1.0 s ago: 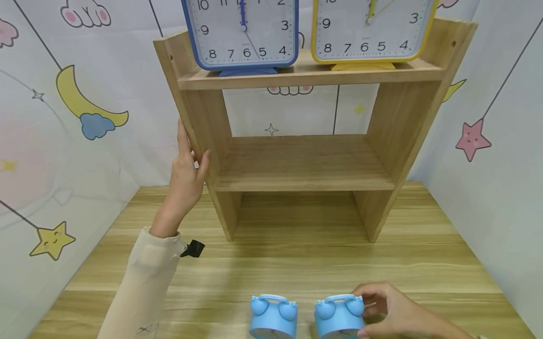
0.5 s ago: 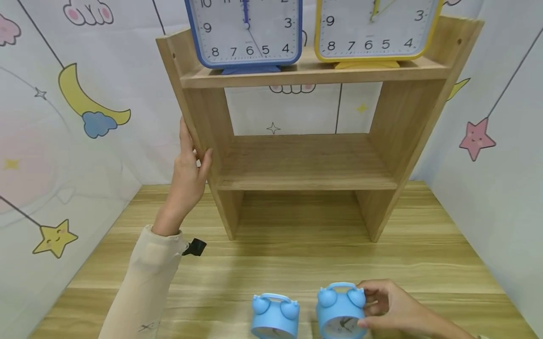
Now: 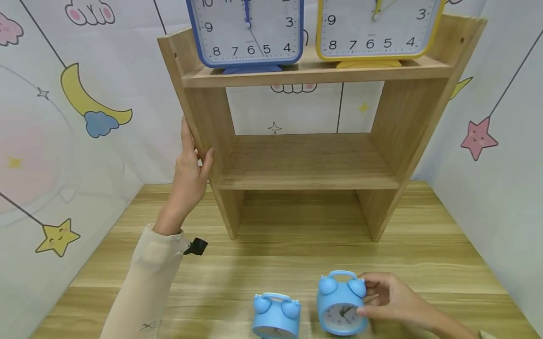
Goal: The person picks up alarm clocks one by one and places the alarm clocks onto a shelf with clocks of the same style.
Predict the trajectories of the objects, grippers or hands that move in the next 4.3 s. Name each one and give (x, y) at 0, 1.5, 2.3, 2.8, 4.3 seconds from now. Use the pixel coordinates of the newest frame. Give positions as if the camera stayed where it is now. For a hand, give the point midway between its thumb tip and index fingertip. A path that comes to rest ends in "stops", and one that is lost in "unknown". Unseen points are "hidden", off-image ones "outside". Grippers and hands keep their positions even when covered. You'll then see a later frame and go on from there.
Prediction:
light blue twin-bell alarm clock: (342, 305) (330, 256) (315, 222) (303, 196) (265, 155)
right hand: (349, 299) (338, 250) (323, 219) (308, 192) (269, 149)

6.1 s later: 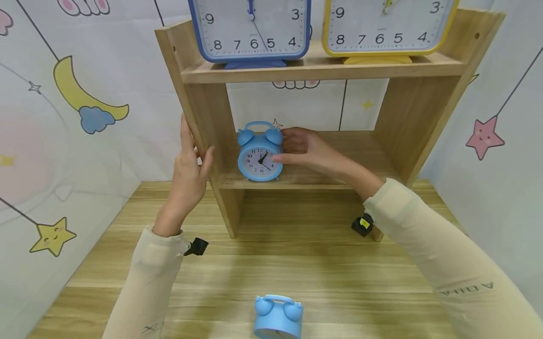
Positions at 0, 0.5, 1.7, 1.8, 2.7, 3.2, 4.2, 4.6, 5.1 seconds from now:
right hand: (273, 146) (292, 145) (321, 181) (321, 186) (316, 238) (309, 263) (290, 309) (286, 312) (284, 318)

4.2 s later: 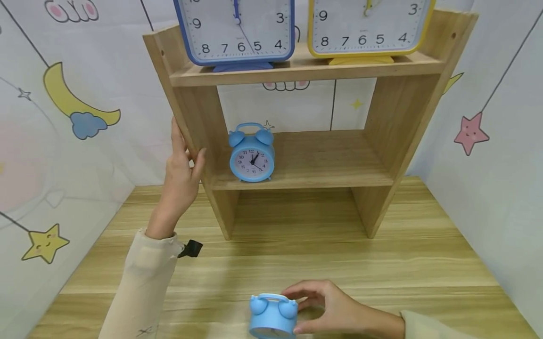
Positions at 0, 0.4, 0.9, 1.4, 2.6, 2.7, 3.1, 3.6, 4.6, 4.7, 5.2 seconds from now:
light blue twin-bell alarm clock: (273, 317) (273, 317) (273, 318) (274, 318) (282, 308) (283, 305) (288, 295) (296, 280) (314, 256) (316, 253) (322, 241)
right hand: (284, 307) (280, 310) (279, 316) (279, 317) (289, 304) (291, 301) (297, 291) (304, 277) (322, 254) (324, 251) (331, 239)

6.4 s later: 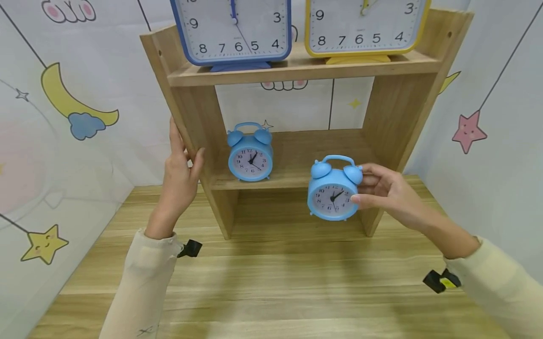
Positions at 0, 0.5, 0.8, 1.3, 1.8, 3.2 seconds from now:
light blue twin-bell alarm clock: (334, 191) (334, 176) (332, 169) (331, 157) (332, 153) (331, 152)
right hand: (344, 188) (344, 173) (342, 163) (342, 151) (343, 145) (348, 143)

